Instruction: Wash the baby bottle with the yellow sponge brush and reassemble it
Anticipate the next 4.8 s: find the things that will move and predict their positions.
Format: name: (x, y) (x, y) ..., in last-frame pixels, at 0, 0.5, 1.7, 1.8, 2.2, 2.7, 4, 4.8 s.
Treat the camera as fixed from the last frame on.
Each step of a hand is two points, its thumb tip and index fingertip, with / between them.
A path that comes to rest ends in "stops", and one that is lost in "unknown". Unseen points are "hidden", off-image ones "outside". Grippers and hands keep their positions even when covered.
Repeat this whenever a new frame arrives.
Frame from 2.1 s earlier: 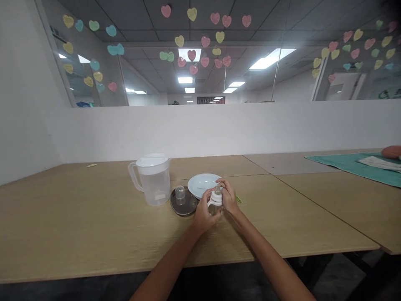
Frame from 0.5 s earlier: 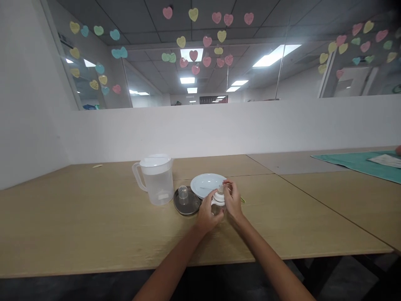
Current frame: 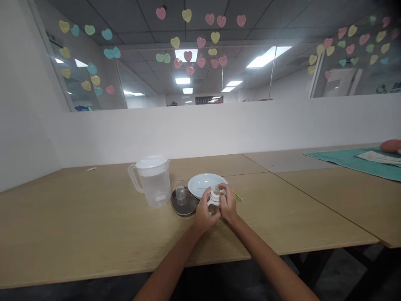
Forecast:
clear plastic bottle cap: (180, 194) (180, 194) (180, 194) (180, 194) (180, 194) (180, 194) (181, 192) (214, 189)
left hand: (219, 210)/(211, 189) (219, 212)/(212, 193) (219, 212)/(211, 191) (219, 212)/(211, 191) (219, 212)/(211, 190) (216, 212)/(209, 190) (185, 191)/(179, 184) (215, 195)/(214, 183)
right hand: (222, 194)/(218, 189) (224, 196)/(222, 194) (219, 196)/(216, 189) (218, 196)/(214, 190) (219, 196)/(213, 192) (212, 197)/(218, 193) stops

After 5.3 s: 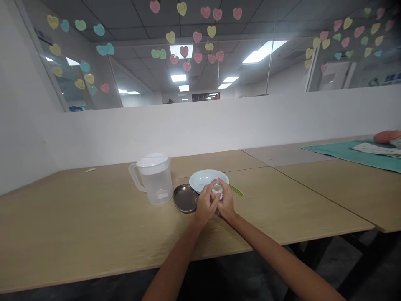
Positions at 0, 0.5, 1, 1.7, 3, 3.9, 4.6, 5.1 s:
clear plastic bottle cap: (217, 187) (217, 187) (217, 185) (217, 186) (221, 179) hidden hidden hidden
left hand: (219, 194)/(217, 181) (217, 194)/(216, 180) (218, 195)/(215, 180) (220, 203)/(210, 182) stops
right hand: (213, 193)/(218, 179) (213, 192)/(218, 180) (212, 192)/(216, 180) (214, 194)/(217, 181) (224, 182)/(224, 174) (216, 190)/(212, 187) (218, 187)/(215, 177) (226, 186)/(227, 174)

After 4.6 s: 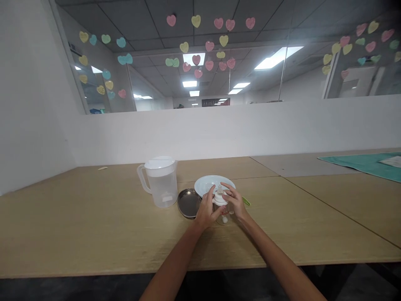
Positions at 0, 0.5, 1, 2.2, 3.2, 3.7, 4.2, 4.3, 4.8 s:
white screw collar ring: (220, 196) (221, 197) (222, 195) (243, 179) (226, 190) (230, 186) (235, 183) (233, 185) (237, 194)
translucent silicone nipple: (220, 191) (221, 192) (221, 190) (250, 178) (229, 185) (233, 181) (238, 178) (233, 182) (236, 191)
left hand: (224, 207)/(215, 186) (226, 210)/(217, 187) (226, 210)/(215, 185) (226, 208)/(216, 186) (226, 208)/(218, 187) (227, 208)/(218, 187) (223, 200)/(213, 182) (222, 195)/(215, 180) (239, 182)/(236, 189)
right hand: (224, 194)/(222, 183) (233, 193)/(235, 182) (221, 195)/(222, 189) (247, 181)/(245, 180) (230, 186)/(224, 190) unknown

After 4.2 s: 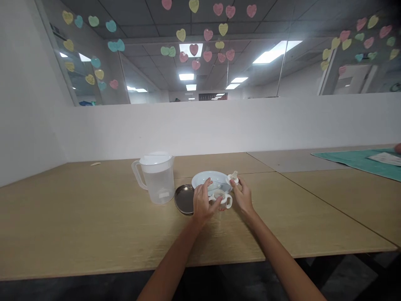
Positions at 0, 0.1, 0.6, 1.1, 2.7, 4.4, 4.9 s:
white screw collar ring: (232, 179) (230, 181) (234, 190) (240, 182) (215, 189) stops
translucent silicone nipple: (235, 174) (231, 178) (234, 188) (217, 166) hidden hidden hidden
translucent pitcher with white lid: (159, 178) (159, 178) (159, 178) (159, 178) (161, 174) (170, 162) (166, 168)
left hand: (220, 197)/(211, 179) (219, 192)/(212, 176) (237, 178)/(233, 186) (213, 155)/(217, 167) (144, 146)/(153, 151) (163, 140)/(152, 138) unknown
right hand: (232, 182)/(232, 177) (227, 186)/(231, 177) (228, 193)/(237, 181) (235, 188)/(242, 179) (220, 185)/(221, 184) (226, 184)/(224, 184) (227, 184)/(225, 185)

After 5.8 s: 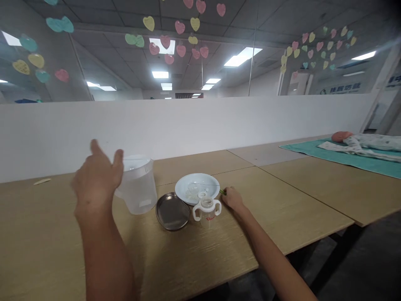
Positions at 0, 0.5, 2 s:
yellow sponge brush with green handle: (224, 192) (221, 181) (203, 185)
left hand: (123, 155)/(92, 142) (196, 192)/(194, 191) (185, 158)/(177, 149)

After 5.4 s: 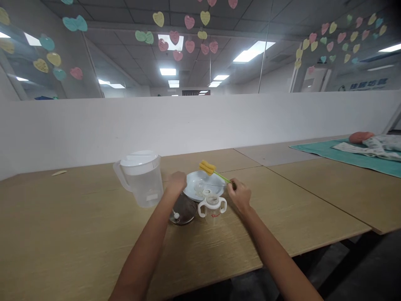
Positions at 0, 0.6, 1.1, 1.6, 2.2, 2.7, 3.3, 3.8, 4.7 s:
translucent silicone nipple: hidden hidden hidden hidden hidden hidden (197, 168) (189, 165) hidden
clear plastic bottle cap: hidden (198, 164) (186, 173) (175, 192) (175, 191) (178, 196) (178, 196) (178, 196) hidden
yellow sponge brush with green handle: (217, 174) (216, 173) (208, 183) (221, 170) (220, 170) (220, 170) (220, 171) (225, 169) (222, 169)
right hand: (231, 183)/(229, 185) (232, 183)/(230, 186) (229, 188)/(227, 189) (236, 183)/(233, 184) stops

